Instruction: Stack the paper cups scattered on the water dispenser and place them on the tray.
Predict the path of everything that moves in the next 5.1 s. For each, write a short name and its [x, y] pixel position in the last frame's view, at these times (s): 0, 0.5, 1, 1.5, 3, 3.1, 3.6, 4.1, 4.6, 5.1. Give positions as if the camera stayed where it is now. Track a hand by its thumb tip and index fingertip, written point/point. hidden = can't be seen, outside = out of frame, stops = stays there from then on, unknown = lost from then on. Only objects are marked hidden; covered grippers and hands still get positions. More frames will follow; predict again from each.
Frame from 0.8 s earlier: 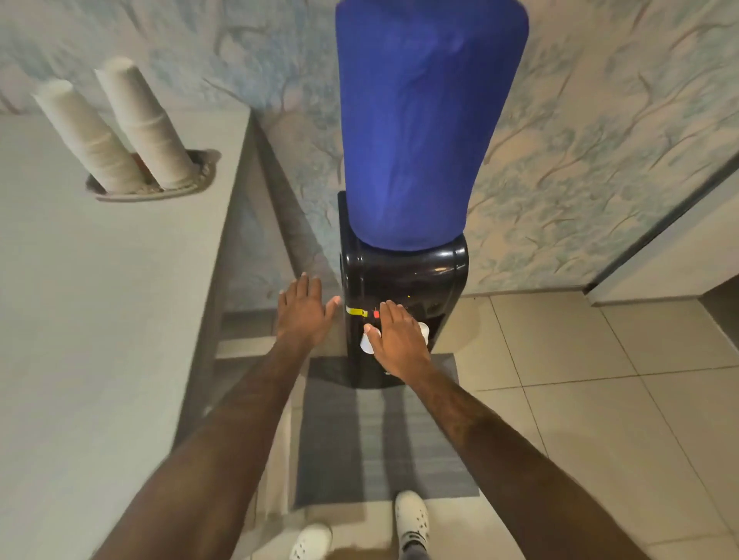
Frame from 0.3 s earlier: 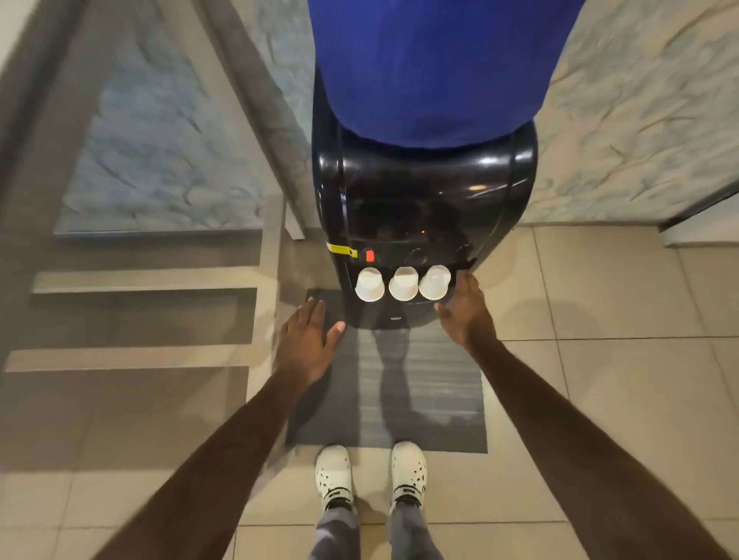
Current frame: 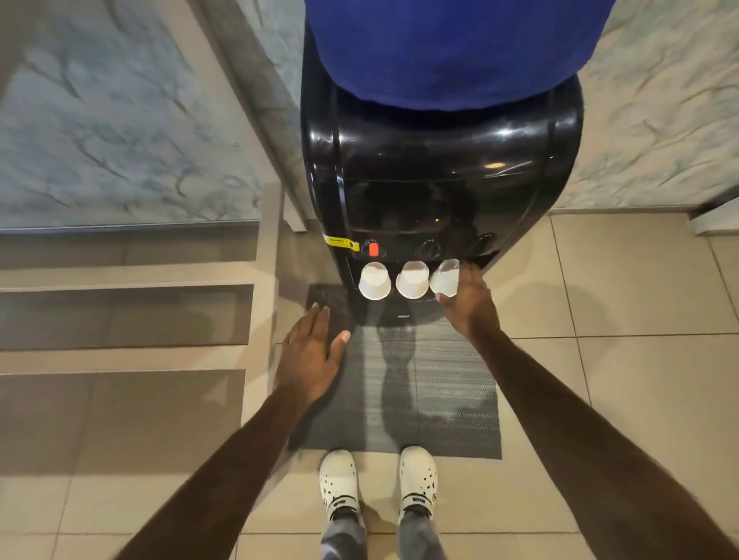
white paper cup: [446, 278] [453, 273] [411, 279] [401, 281] [371, 279] [370, 279] [383, 289] [406, 292] outside hidden
white paper cup: [412, 279] [412, 279] hidden hidden hidden hidden [383, 303] [396, 310] [270, 177] hidden
white paper cup: [374, 281] [374, 281] [374, 281] [374, 281] hidden hidden [383, 308] [393, 315] [292, 200] hidden
left hand: [341, 333]/[323, 309] [340, 353]/[320, 324] [350, 354]/[331, 329] [373, 351]/[357, 323] [359, 299]/[368, 292] [357, 300]/[363, 291] [353, 304]/[354, 292] [336, 312]/[307, 273] [102, 174]/outside outside
right hand: [440, 298]/[464, 265] [449, 284]/[469, 265] [409, 290]/[425, 265] [392, 310]/[414, 271] [368, 308]/[386, 278] [368, 310]/[386, 277] [376, 322]/[403, 280] [391, 343]/[427, 279] [230, 247]/[325, 65] unknown

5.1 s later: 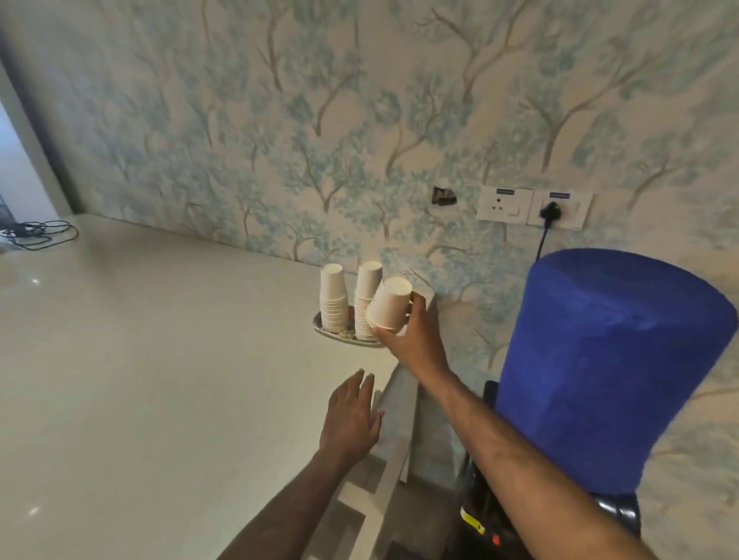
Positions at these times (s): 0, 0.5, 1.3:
white paper cup: [390, 303] [329, 238] [329, 263]
left hand: [382, 405]/[369, 372] [340, 382]/[326, 364] [357, 368]/[341, 349]
right hand: [368, 330]/[400, 295] [319, 262]/[342, 241] [325, 285]/[341, 268]

